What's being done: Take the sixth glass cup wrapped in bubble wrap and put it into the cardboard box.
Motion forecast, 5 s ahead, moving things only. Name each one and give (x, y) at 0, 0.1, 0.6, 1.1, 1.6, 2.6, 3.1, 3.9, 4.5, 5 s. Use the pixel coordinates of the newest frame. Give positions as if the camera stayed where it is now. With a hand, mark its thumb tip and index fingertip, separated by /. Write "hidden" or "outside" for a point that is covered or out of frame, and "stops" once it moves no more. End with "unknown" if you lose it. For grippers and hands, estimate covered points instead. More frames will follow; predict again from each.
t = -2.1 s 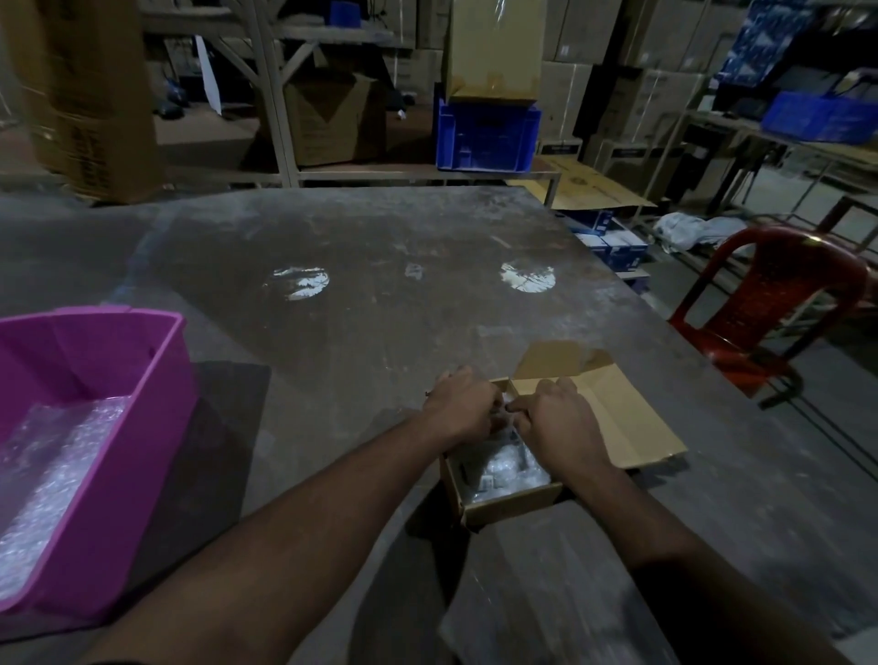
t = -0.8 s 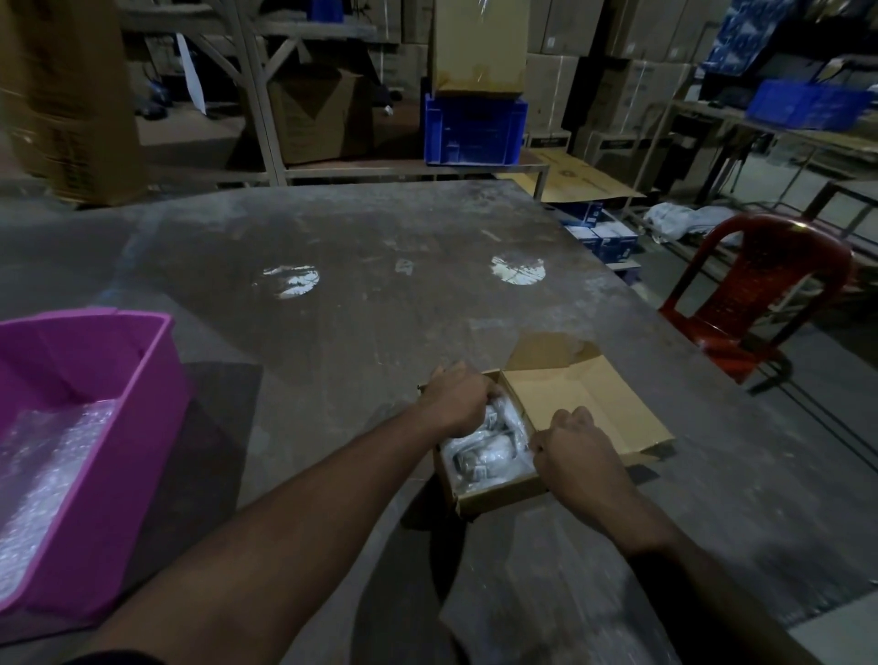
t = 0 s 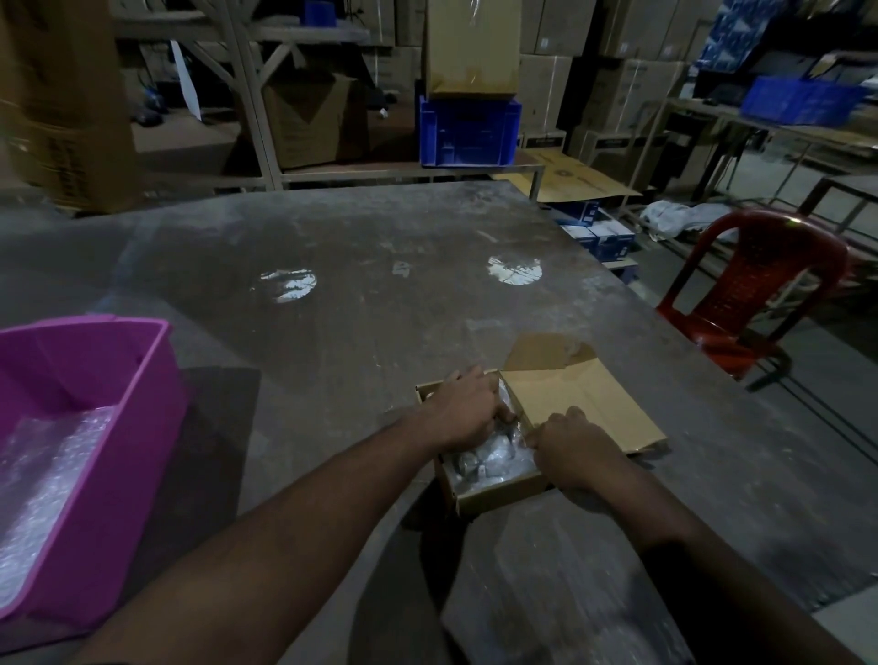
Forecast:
small bubble wrap roll: (513, 417) (512, 417) (488, 383) (484, 377) (482, 374) (498, 394) (499, 410) (501, 416) (509, 433) (509, 429)
left hand: (499, 417)/(519, 411) (502, 419)/(518, 412) (466, 375)/(454, 371) (430, 387)/(433, 385) (430, 382)/(425, 392) (479, 406)/(496, 404) (483, 415)/(494, 404) (484, 405)/(490, 383) (468, 400)/(485, 401) (465, 394)/(501, 394)
right hand: (542, 445)/(534, 434) (538, 445)/(530, 448) (509, 406)/(493, 395) (499, 417)/(483, 400) (476, 422)/(462, 389) (518, 425)/(514, 419) (517, 408)/(513, 401) (521, 408)/(519, 413) (530, 448)/(534, 469) (534, 460)/(513, 452)

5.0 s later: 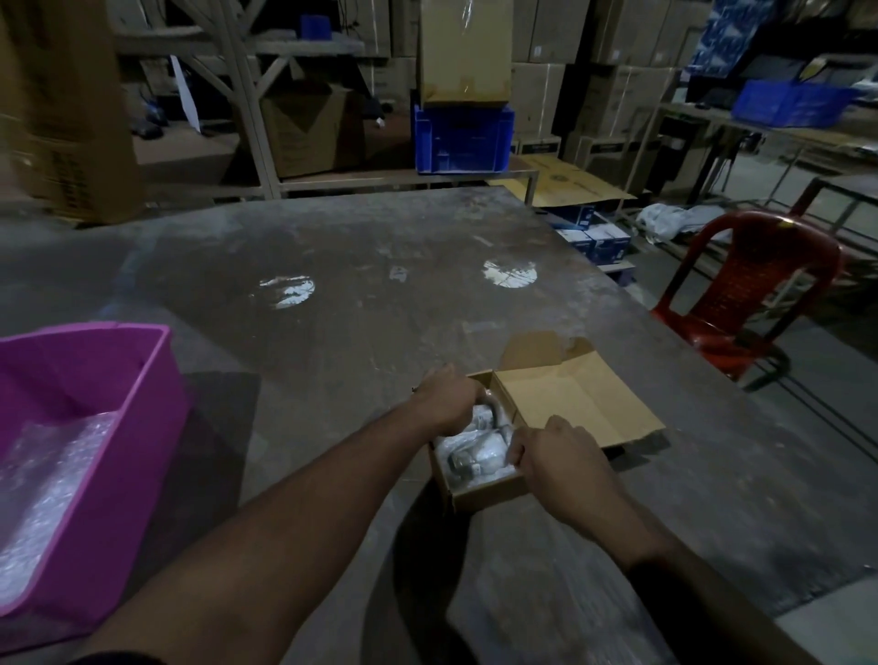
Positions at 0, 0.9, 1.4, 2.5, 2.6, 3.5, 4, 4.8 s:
clear bubble wrap sheet: (44, 499) (44, 499) (44, 499) outside outside (231, 478) (303, 475) (356, 503)
left hand: (460, 395)/(496, 394) (212, 413)/(219, 399) outside outside outside (164, 380)/(173, 389) (256, 456)/(272, 443) (313, 469)/(274, 369)
right hand: (528, 457)/(507, 449) (266, 504)/(242, 520) (18, 511)/(14, 517) (3, 408)/outside outside (264, 489)/(326, 445) (365, 453)/(357, 467) (404, 366)/(402, 406)

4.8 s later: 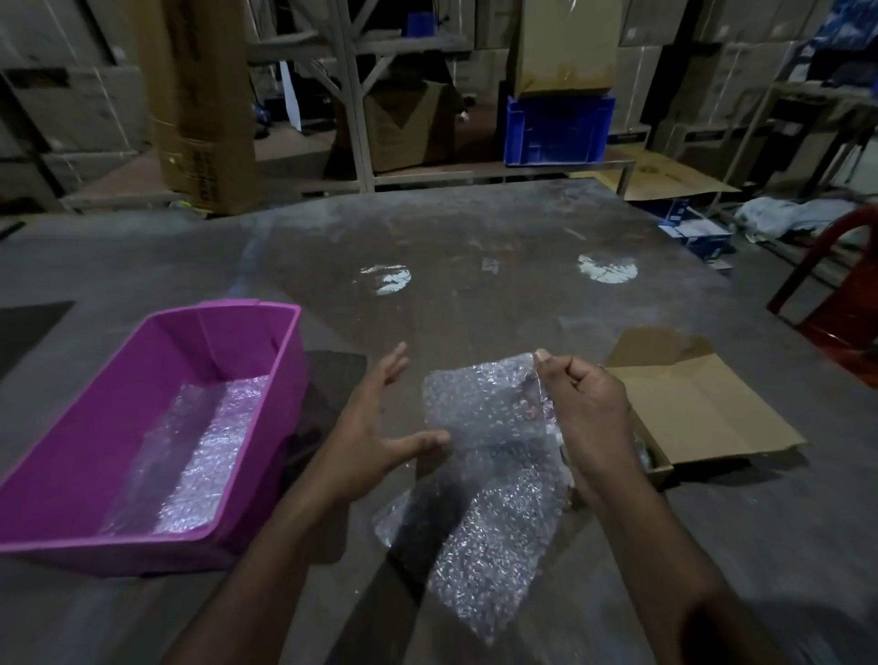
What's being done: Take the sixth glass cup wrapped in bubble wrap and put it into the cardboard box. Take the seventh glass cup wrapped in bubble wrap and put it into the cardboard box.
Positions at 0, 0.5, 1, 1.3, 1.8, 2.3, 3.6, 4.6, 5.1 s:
clear bubble wrap sheet: (487, 480) (474, 480) (483, 451) (481, 411) (480, 417) (461, 432) (484, 428) (471, 411) (479, 398)
left hand: (451, 442)/(410, 347) (443, 380)/(430, 379) (450, 379)/(450, 365) (438, 321)/(434, 325) (484, 342)/(475, 332) (463, 365)/(461, 358) (509, 376)/(505, 361) (493, 375)/(492, 360) (480, 365)/(491, 348)
right hand: (542, 351)/(536, 390) (518, 396)/(544, 360) (533, 346)/(535, 357) (498, 362)/(551, 278) (471, 416)/(485, 342) (572, 355)/(549, 344) (550, 360)/(530, 348) (529, 370)/(542, 359) (534, 373)/(529, 355)

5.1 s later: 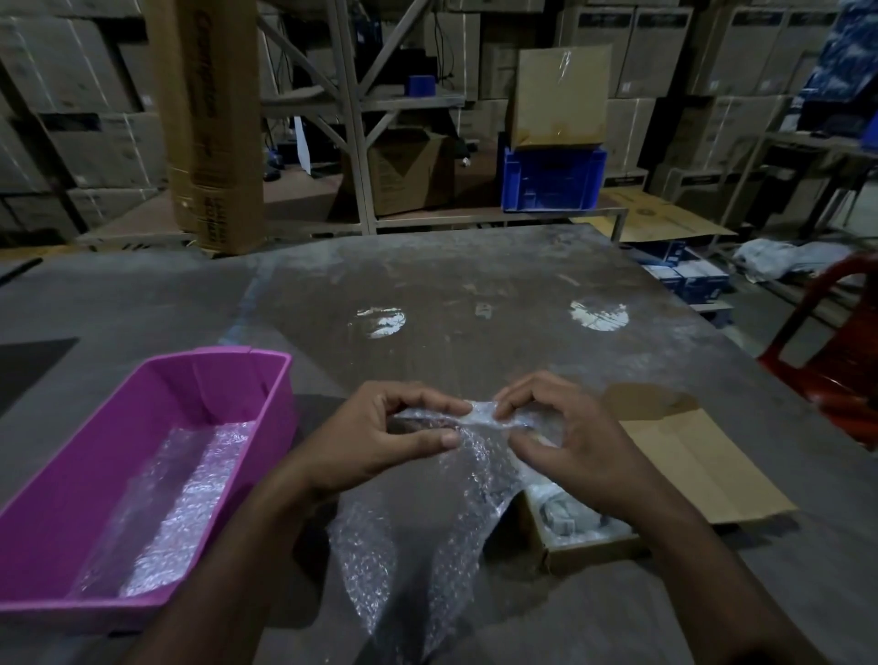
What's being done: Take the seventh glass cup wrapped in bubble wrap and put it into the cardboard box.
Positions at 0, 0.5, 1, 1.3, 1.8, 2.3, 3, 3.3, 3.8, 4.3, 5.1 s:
clear bubble wrap sheet: (456, 459) (461, 452) (466, 452) (461, 449) (478, 444) (472, 436) (472, 432) (470, 429) (476, 426) (472, 420) (472, 414)
left hand: (451, 432)/(464, 413) (458, 427)/(452, 422) (457, 434)/(475, 415) (460, 440)/(470, 402) (447, 428)/(476, 421) (456, 433)/(438, 421) (440, 418)/(453, 396) (440, 416)/(428, 407) (440, 425)/(457, 403) (430, 421)/(420, 410) (442, 425)/(437, 401)
right hand: (506, 439)/(499, 423) (505, 424)/(509, 418) (494, 441)/(496, 429) (503, 435)/(511, 405) (517, 437)/(517, 430) (510, 440)/(523, 429) (505, 434)/(498, 428) (510, 438)/(523, 422) (504, 451)/(515, 431) (517, 440)/(532, 428) (511, 432)/(518, 405)

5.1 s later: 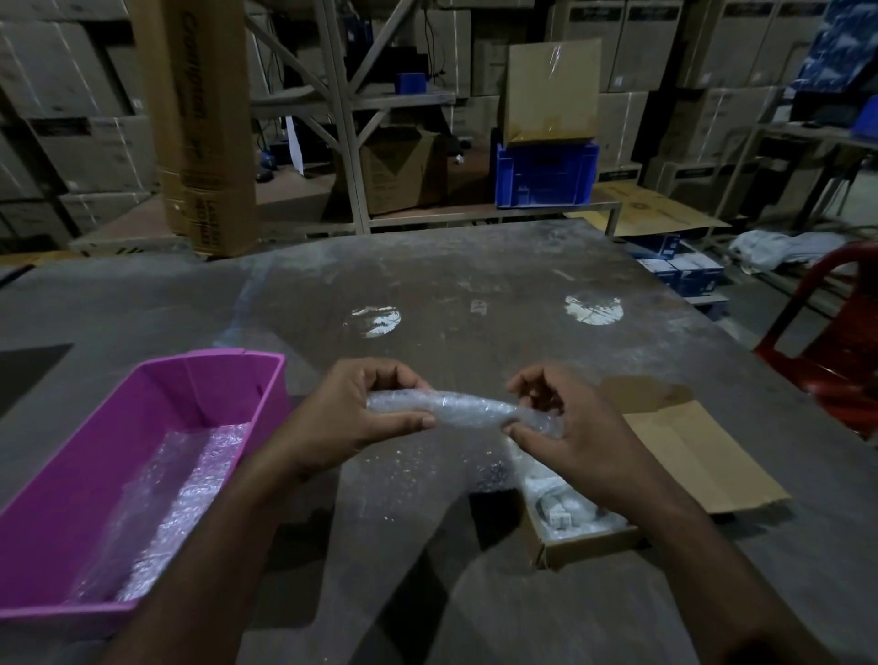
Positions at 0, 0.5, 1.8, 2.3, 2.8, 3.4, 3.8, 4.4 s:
clear bubble wrap sheet: (464, 410) (463, 411) (471, 414) (471, 408) (502, 419) (607, 405) (611, 447) (612, 435)
left hand: (434, 422)/(429, 398) (427, 417)/(453, 394) (442, 418)/(449, 397) (451, 415)/(460, 405) (483, 407)/(487, 389) (560, 401)/(561, 389) (568, 420)/(568, 414) (612, 454)/(589, 430)
right hand: (503, 427)/(510, 400) (521, 421)/(503, 402) (497, 435)/(504, 422) (508, 434)/(515, 421) (517, 460)/(538, 434) (637, 423)/(642, 406) (640, 475)/(629, 455) (637, 434)/(627, 421)

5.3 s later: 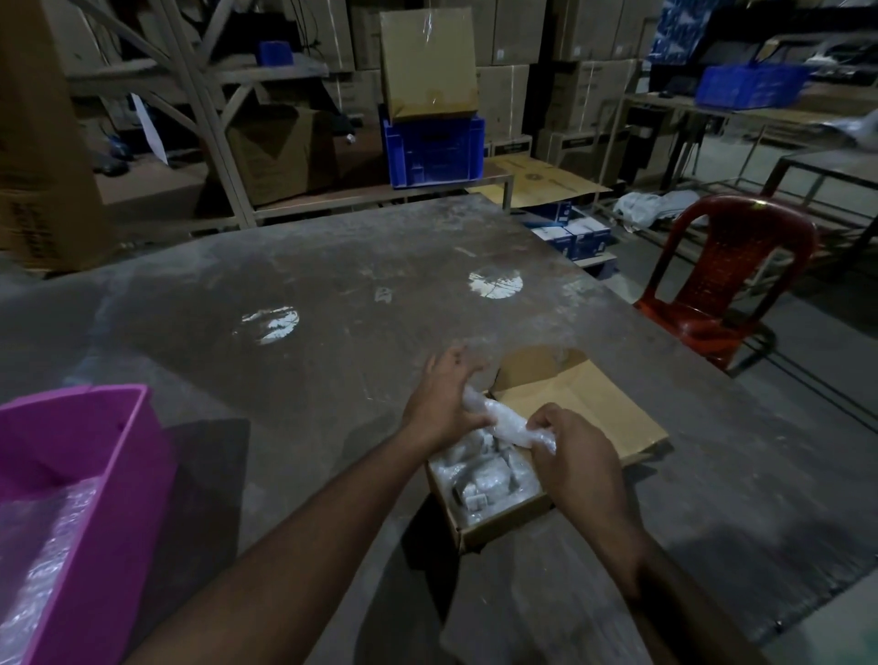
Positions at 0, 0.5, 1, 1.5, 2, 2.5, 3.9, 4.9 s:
clear bubble wrap sheet: (508, 421) (507, 419) (505, 429) (509, 443) (511, 451) (518, 456) (494, 432) (496, 431)
left hand: (495, 419)/(489, 356) (477, 392)/(467, 391) (464, 412)/(474, 412) (496, 407)/(475, 408) (490, 409)/(475, 412) (488, 409)/(478, 414) (477, 432)/(472, 419) (478, 438)/(483, 421)
right hand: (538, 442)/(532, 424) (521, 438)/(518, 422) (523, 443)/(521, 438) (536, 461)/(525, 452) (539, 467)/(520, 451) (550, 463)/(545, 470) (507, 445)/(498, 424) (508, 435)/(493, 422)

